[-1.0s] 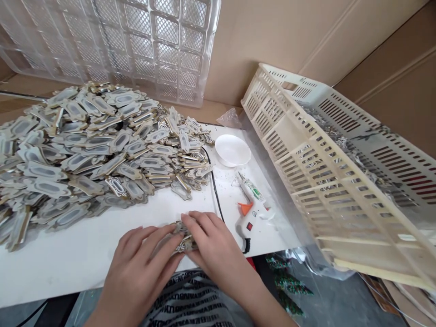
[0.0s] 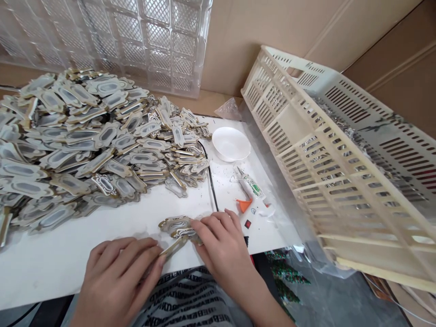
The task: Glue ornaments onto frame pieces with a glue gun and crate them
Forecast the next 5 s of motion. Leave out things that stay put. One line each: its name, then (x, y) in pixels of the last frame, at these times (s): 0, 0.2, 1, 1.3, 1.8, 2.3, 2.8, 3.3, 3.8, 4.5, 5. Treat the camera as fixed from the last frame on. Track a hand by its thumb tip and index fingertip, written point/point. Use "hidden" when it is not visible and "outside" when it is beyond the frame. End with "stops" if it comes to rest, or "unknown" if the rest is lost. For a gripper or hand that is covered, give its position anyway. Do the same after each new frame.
ornate oblong frame piece: (175, 223) (175, 223) (177, 214) (178, 213) (176, 212) (171, 210) (159, 210) stops
ornate oblong frame piece: hidden (181, 236) (179, 227) (179, 227) (179, 227) (179, 227) (179, 227) hidden hidden hidden hidden
ornate oblong frame piece: hidden hidden (182, 240) (183, 238) (189, 234) (189, 234) hidden hidden hidden hidden hidden
ornate oblong frame piece: hidden hidden hidden hidden (202, 234) (199, 238) (209, 238) (218, 238) stops
left hand: (157, 257)/(161, 252) (158, 253)/(160, 245) (162, 222)/(174, 211) (163, 223)/(176, 212) (167, 221)/(176, 208) (157, 213)/(167, 204) (102, 261)/(112, 234) (116, 270)/(118, 242) (115, 252)/(120, 239) (122, 227)/(130, 225) (138, 222)/(140, 211)
right hand: (197, 232)/(190, 223) (198, 232)/(191, 232) (189, 236)/(188, 223) (189, 237)/(189, 221) (206, 239)/(200, 225) (208, 240)/(200, 235) (176, 266)/(172, 241) (146, 260)/(153, 226) (146, 262)/(153, 229) (156, 258)/(158, 231) (151, 250)/(159, 218)

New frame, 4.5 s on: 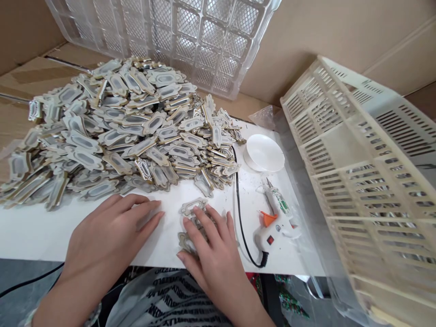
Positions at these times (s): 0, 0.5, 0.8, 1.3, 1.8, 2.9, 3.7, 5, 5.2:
stack of translucent oval inserts: hidden hidden hidden hidden hidden (169, 282) (112, 293) (158, 282) (170, 292)
left hand: (154, 210)/(157, 210) (167, 209)/(167, 198) (157, 209)/(161, 200) (141, 219)/(153, 208) (136, 223)/(148, 213) (179, 319)/(188, 281) (120, 298)/(116, 271) (153, 299)/(161, 283) (169, 310)/(169, 297)
right hand: (180, 248)/(182, 222) (175, 239)/(185, 210) (180, 220)/(183, 204) (179, 207)/(174, 197) (180, 206)/(172, 204) (169, 315)/(186, 238) (162, 224)/(156, 207) (144, 322)/(161, 258) (149, 317)/(159, 268)

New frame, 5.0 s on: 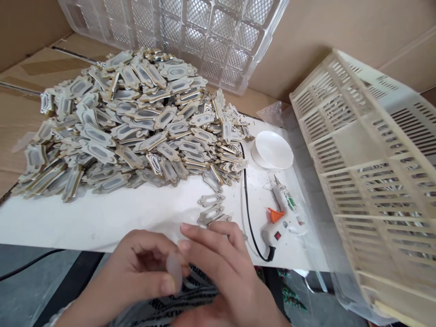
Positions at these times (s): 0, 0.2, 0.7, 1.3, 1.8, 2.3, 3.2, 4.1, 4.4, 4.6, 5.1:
ornate oblong frame piece: (236, 235) (236, 235) (236, 235) (236, 235) (236, 235) (236, 235) (229, 237) (225, 236) stops
stack of translucent oval inserts: (174, 271) (187, 280) (204, 276) (217, 287) (220, 261) (202, 255) (202, 261) (200, 258) (205, 260) (207, 262) (176, 253)
left hand: (173, 286)/(176, 272) (188, 297)/(184, 285) (207, 296)/(204, 283) (220, 300)/(214, 277) (222, 266)/(230, 277) (205, 258)/(208, 261) (202, 264)/(208, 263) (201, 263)/(206, 263) (207, 265)/(209, 268) (209, 267)/(211, 273) (180, 254)/(178, 256)
right hand: (166, 306)/(180, 248) (169, 302)/(178, 258) (183, 298)/(197, 260) (218, 296)/(215, 278) (228, 257)/(227, 263) (247, 232)/(248, 249) (239, 232)/(240, 249) (239, 241)/(236, 231) (236, 251)/(232, 245) (217, 262)/(216, 262) (219, 246)/(211, 248)

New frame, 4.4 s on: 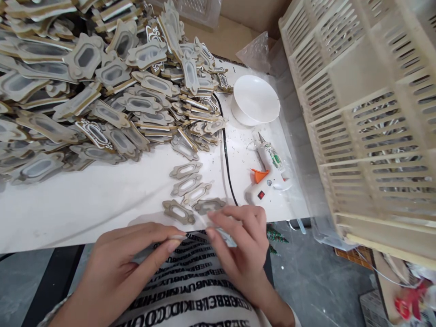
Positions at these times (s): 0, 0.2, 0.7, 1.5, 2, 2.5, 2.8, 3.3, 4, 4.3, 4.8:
stack of translucent oval inserts: (176, 237) (176, 240) (143, 236) (143, 241) (159, 244) (153, 237) (153, 237) (164, 239) (154, 235) (155, 235) (159, 237)
left hand: (177, 243)/(182, 243) (179, 245)/(184, 249) (147, 237)/(148, 238) (145, 245)/(151, 243) (167, 241)/(168, 250) (163, 238)/(167, 242) (162, 237)/(165, 241) (168, 241)/(173, 246) (159, 234)/(164, 237) (160, 234)/(164, 238) (169, 235)/(169, 241)
right hand: (210, 222)/(206, 216) (184, 239)/(185, 238) (193, 220)/(183, 223) (185, 220)/(178, 218) (165, 248)/(165, 240) (200, 205)/(199, 218) (202, 192)/(203, 198) (194, 214)/(195, 219) (195, 185)/(193, 193) (191, 178)/(188, 186) (183, 201)/(183, 207)

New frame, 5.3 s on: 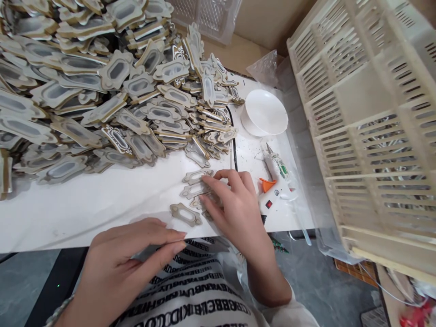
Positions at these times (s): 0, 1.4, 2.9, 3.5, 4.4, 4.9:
stack of translucent oval inserts: (176, 240) (181, 236) (159, 229) (105, 204) hidden hidden
left hand: (184, 236)/(184, 241) (182, 232)/(185, 234) (159, 229)/(168, 228) (116, 220)/(126, 208) (209, 212)/(218, 204) (249, 223)/(255, 220)
right hand: (203, 192)/(201, 179) (202, 198)/(192, 192) (206, 181)/(209, 198) (199, 166)/(204, 178) (259, 193)/(287, 198) (266, 183)/(290, 191)

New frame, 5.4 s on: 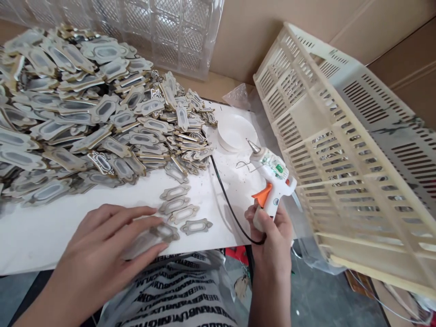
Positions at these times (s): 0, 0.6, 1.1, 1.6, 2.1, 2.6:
white hot glue gun: (274, 177) (288, 201) (262, 212) (249, 217) (242, 218) (264, 220)
left hand: (154, 236)/(161, 222) (153, 239)/(163, 225) (172, 212)/(182, 193) (171, 210)/(185, 207) (156, 209)/(174, 210) (143, 227)/(151, 226)
right hand: (255, 206)/(259, 201) (252, 217)/(250, 205) (233, 235)/(222, 227) (225, 242)/(211, 233) (218, 244)/(203, 234) (236, 233)/(223, 224)

